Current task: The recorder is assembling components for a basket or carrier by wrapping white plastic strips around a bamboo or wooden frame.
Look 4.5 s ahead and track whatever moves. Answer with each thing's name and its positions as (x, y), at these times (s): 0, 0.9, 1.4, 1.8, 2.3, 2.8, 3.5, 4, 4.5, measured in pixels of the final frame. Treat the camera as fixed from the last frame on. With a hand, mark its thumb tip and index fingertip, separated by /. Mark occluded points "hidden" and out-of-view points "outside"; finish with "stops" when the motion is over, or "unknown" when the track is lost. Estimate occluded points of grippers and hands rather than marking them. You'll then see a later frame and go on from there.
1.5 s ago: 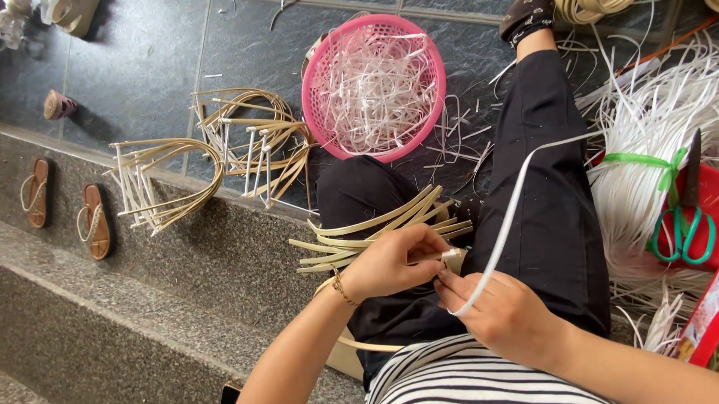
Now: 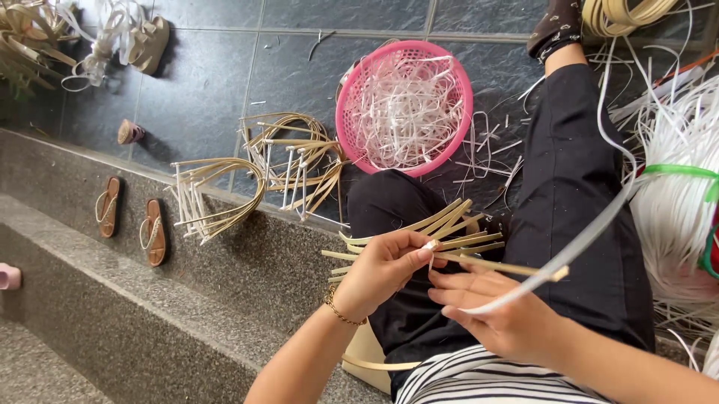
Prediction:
bamboo strip frame: (477, 263) (464, 300) (468, 281) (436, 270) (463, 300) (468, 285) (440, 266) (463, 296) (470, 287)
long white plastic strip: (567, 254) (424, 263) (569, 304) (638, 248) (463, 260) (590, 295) (458, 260) (461, 240) (598, 270)
left hand: (431, 248)/(439, 249) (412, 280)/(405, 274) (413, 268)/(403, 265) (416, 280)/(408, 271) (420, 295)/(418, 286) (423, 278)/(413, 272) (418, 278)/(406, 274) (419, 285)/(426, 279) (418, 272)/(413, 275)
right hand: (451, 307)/(437, 291) (441, 254)/(432, 255) (427, 324)/(420, 335) (480, 297)/(464, 308) (487, 261)/(466, 246) (431, 303)/(417, 311) (478, 269)/(465, 274) (461, 230)/(447, 212) (437, 270)/(434, 284)

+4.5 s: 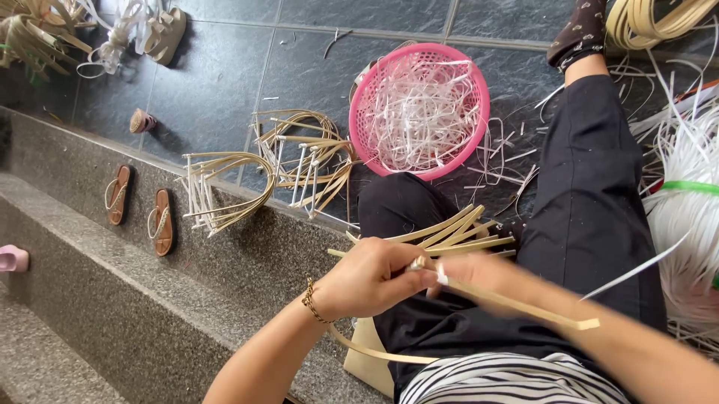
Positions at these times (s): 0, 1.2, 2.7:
bamboo strip frame: (483, 294) (452, 277) (492, 308)
long white plastic strip: (616, 281) (632, 267) (620, 285)
left hand: (431, 277)/(425, 280) (430, 289)/(416, 287) (440, 304)/(437, 298)
right hand: (448, 276)/(445, 290) (470, 307)/(476, 315) (462, 267)/(453, 273)

